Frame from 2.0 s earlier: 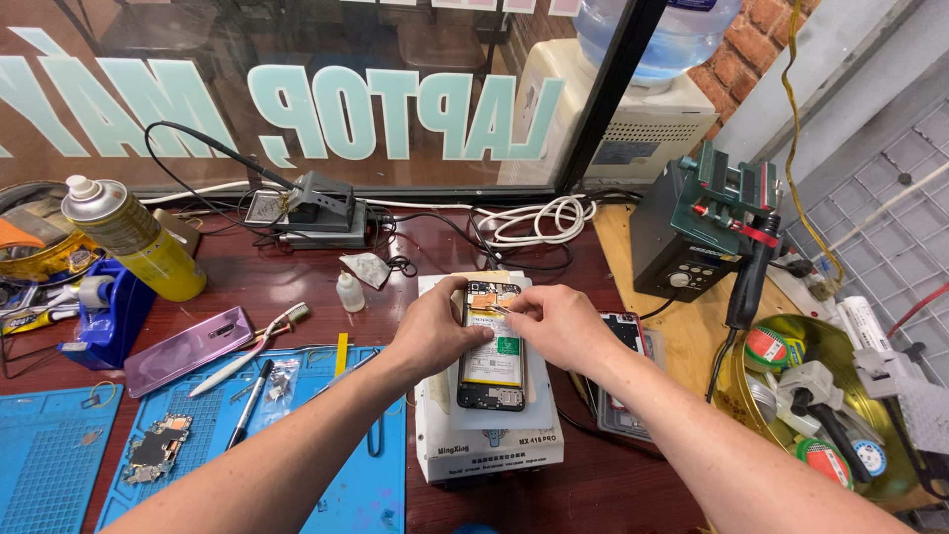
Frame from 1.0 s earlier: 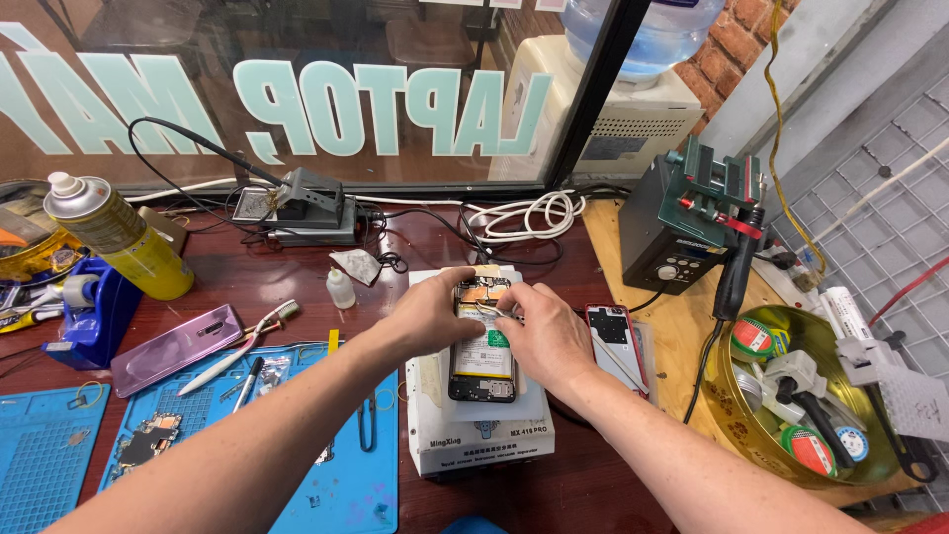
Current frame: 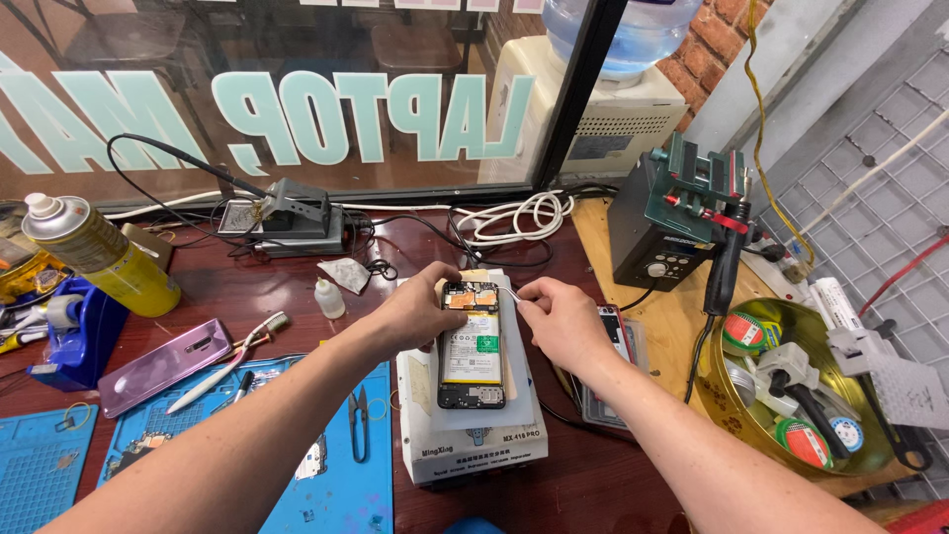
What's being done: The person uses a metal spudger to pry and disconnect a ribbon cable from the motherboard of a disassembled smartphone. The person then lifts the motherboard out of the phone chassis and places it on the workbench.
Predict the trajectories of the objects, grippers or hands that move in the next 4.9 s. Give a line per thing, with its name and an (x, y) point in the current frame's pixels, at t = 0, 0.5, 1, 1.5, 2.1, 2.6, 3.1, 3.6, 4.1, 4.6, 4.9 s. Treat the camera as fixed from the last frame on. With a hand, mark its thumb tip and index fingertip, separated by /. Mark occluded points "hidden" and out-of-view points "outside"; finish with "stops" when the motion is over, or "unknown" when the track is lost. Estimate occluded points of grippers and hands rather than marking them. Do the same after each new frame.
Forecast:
metal spudger: (515, 297) (507, 296) (508, 298) (516, 280) (487, 263) (479, 265) (482, 266) (507, 268) (490, 282) (479, 287) (487, 292)
left hand: (466, 321)/(459, 281) (466, 323)/(458, 278) (467, 324)/(461, 280) (468, 323)/(461, 283) (468, 324)/(460, 282) (468, 323)/(461, 284) (468, 323)/(451, 279) (461, 297)/(453, 300) (463, 294)/(455, 297) (467, 297)/(451, 300) (464, 298)/(449, 303)
right hand: (522, 306)/(522, 300) (512, 310)/(505, 305) (515, 307)/(508, 303) (523, 294)/(524, 285) (484, 276)/(489, 276) (481, 286)/(473, 275) (476, 290)/(474, 279) (504, 294)/(501, 286) (481, 294)/(484, 280) (470, 313)/(465, 304) (470, 312)/(466, 306)

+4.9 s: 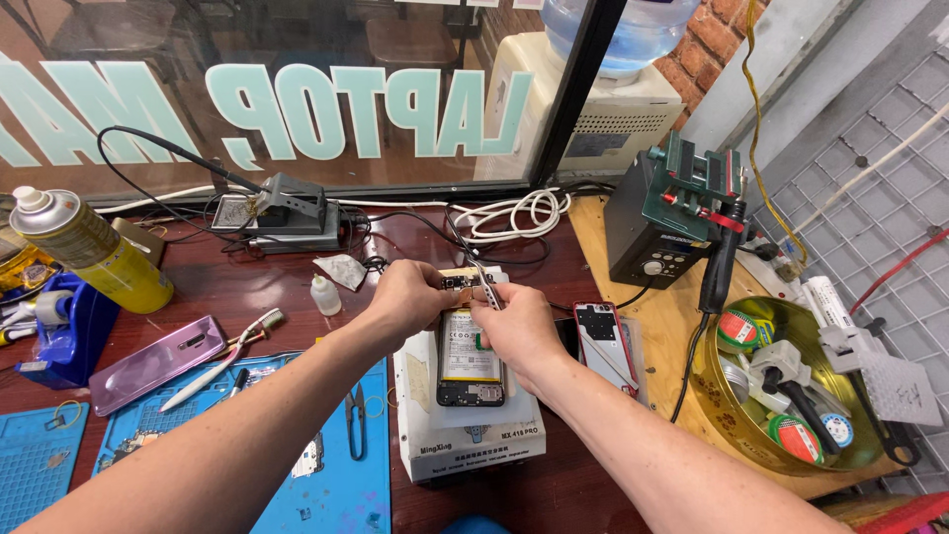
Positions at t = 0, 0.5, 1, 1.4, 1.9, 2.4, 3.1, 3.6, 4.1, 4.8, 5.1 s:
phone motherboard with copper shielding: (464, 286) (464, 282) (438, 265) (469, 293) (470, 309) (464, 330) (470, 329) (468, 314) (462, 311) (465, 305) (462, 296)
metal spudger: (488, 289) (506, 290) (472, 346) (485, 365) stops
left hand: (463, 295)/(448, 300) (458, 287)/(446, 291) (410, 268)/(419, 276) (446, 293)/(459, 286) (451, 315)/(457, 312) (458, 332)/(467, 326) (470, 325)/(475, 323) (462, 305)/(467, 306) (452, 299)/(454, 299) (459, 288)/(465, 289) (458, 287)/(465, 290)
right hand: (470, 309)/(466, 304) (489, 298)/(492, 284) (473, 350)/(478, 333) (490, 286)/(481, 284) (493, 314)/(494, 307) (472, 325)/(471, 319) (473, 310)/(474, 305) (473, 293)/(476, 292) (466, 289)/(468, 284) stops

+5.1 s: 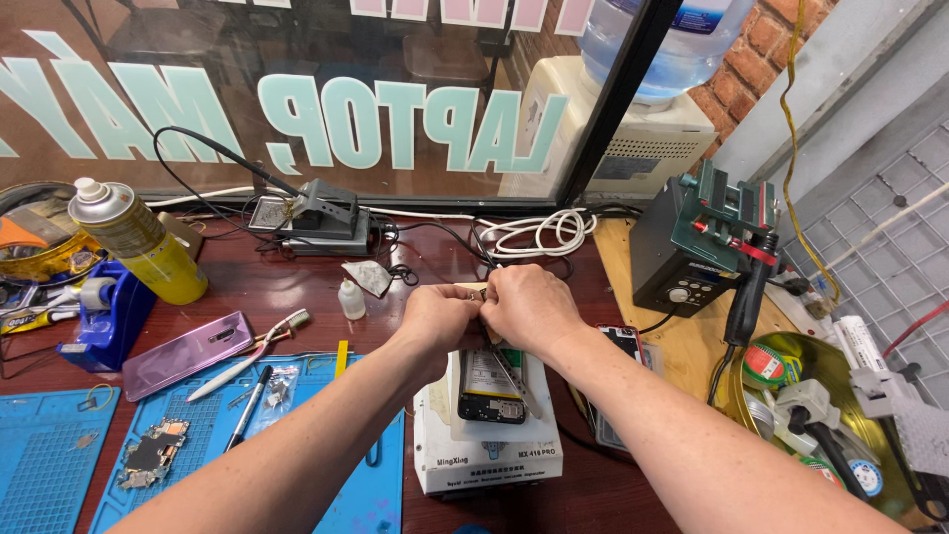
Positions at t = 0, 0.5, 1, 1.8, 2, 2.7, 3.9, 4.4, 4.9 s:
phone motherboard with copper shielding: (485, 311) (487, 316) (450, 299) (456, 310) (459, 311) (483, 277) (495, 290) (482, 284) (483, 282)
left hand: (481, 303)/(488, 306) (475, 305)/(477, 302) (433, 279)/(444, 285) (435, 296)/(454, 296) (435, 294)/(449, 295) (459, 276)/(465, 282) (471, 286)/(469, 289) (469, 288)/(458, 277) (477, 286)/(466, 278)
right hand: (489, 304)/(497, 304) (508, 288)/(502, 281) (507, 299)/(502, 288) (471, 309)/(471, 296) (469, 305)/(469, 296) (519, 275)/(504, 277) (530, 275)/(512, 266) (499, 307)/(491, 290) (502, 304)/(499, 302)

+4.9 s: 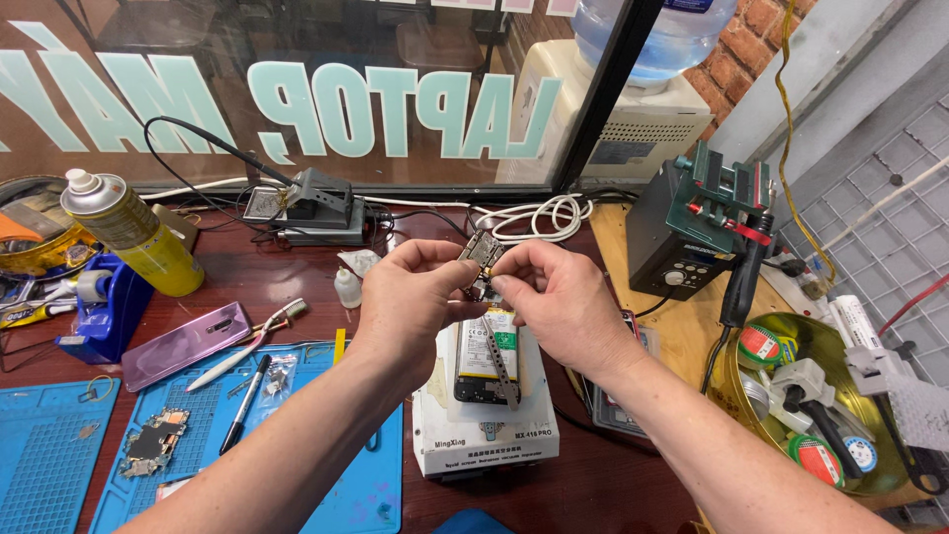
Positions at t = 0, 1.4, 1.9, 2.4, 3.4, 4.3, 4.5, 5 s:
phone motherboard with copper shielding: (479, 260) (392, 298) (424, 314) (436, 309) (483, 292) (488, 287) (484, 290) (496, 278)
left hand: (473, 264)/(462, 256) (404, 307)/(398, 307) (429, 319)/(418, 320) (439, 314)/(436, 309) (454, 295)/(466, 299) (459, 286)/(474, 288) (478, 299)/(484, 288) (463, 269)/(482, 277)
right hand: (497, 281)/(495, 280) (528, 277)/(527, 276) (514, 294)/(511, 288) (522, 285)/(515, 279) (514, 297)/(503, 301) (511, 306)/(512, 289) (498, 329)/(497, 304) (523, 300)/(518, 281)

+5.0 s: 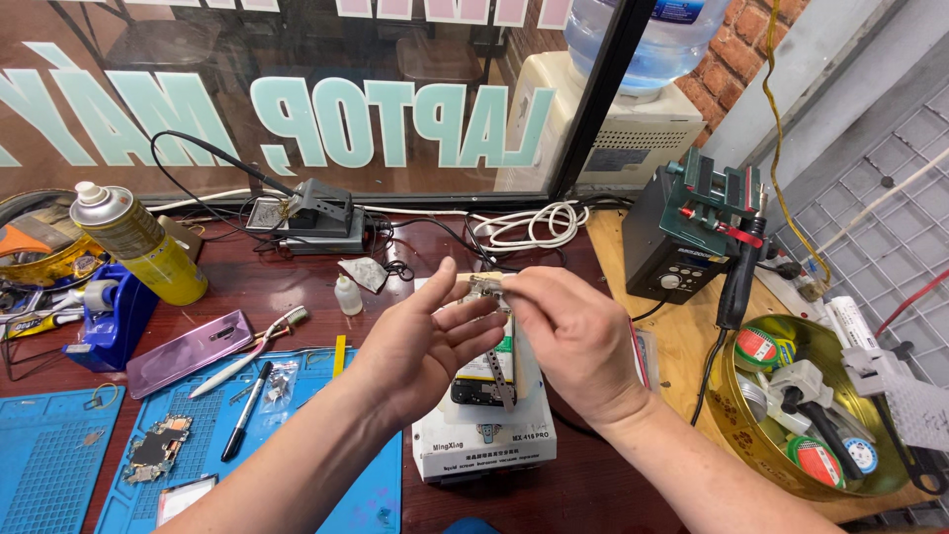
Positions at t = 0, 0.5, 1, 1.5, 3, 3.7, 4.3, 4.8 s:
phone motherboard with copper shielding: (488, 282) (490, 284) (492, 286) (514, 273) (524, 325) (451, 342) (366, 329) (337, 311)
left hand: (457, 273)/(477, 281) (470, 282)/(485, 260) (472, 285)/(487, 262) (506, 292)/(499, 293) (536, 346)/(534, 355) (458, 366)/(454, 364) (315, 339)/(333, 343) (256, 314)/(295, 300)
right hand: (515, 303)/(509, 285) (513, 317)/(505, 294) (515, 321)/(508, 296) (535, 275)/(532, 281) (553, 320)/(543, 337) (469, 335)/(469, 353) (373, 322)/(371, 332) (344, 326)/(336, 307)

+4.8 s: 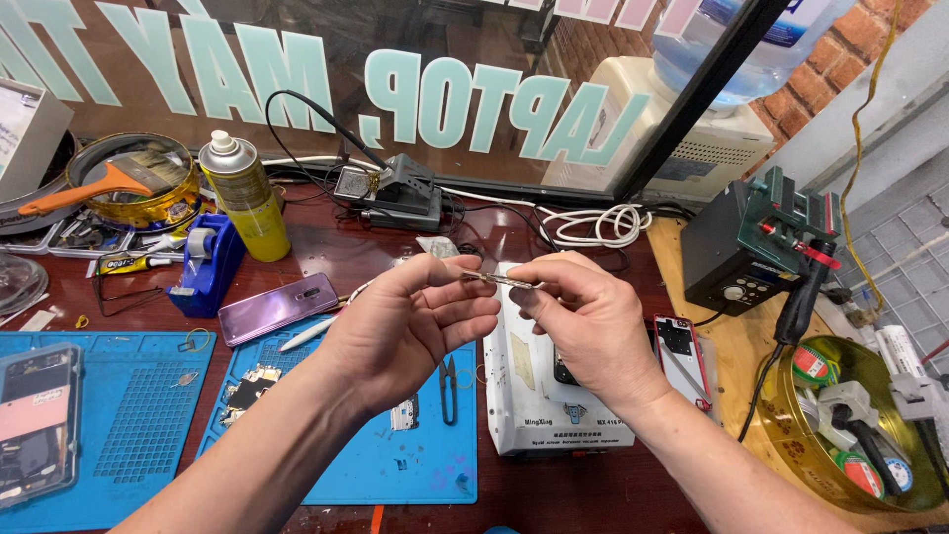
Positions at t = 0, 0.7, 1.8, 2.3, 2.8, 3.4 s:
phone motherboard with copper shielding: (497, 279) (495, 278) (322, 356) (281, 373) (281, 380) (276, 390)
purple smartphone: (279, 309) (279, 309) (279, 309) (279, 309) (279, 309) (294, 287)
left hand: (451, 271)/(472, 263) (467, 286)/(487, 266) (320, 363)/(319, 365) (276, 369)/(270, 371) (292, 382)/(251, 351) (274, 326)/(266, 286)
right hand: (524, 293)/(513, 274) (532, 273)/(527, 243) (427, 321)/(423, 327) (461, 327)/(454, 325) (454, 335)/(448, 333) (444, 349)/(442, 348)

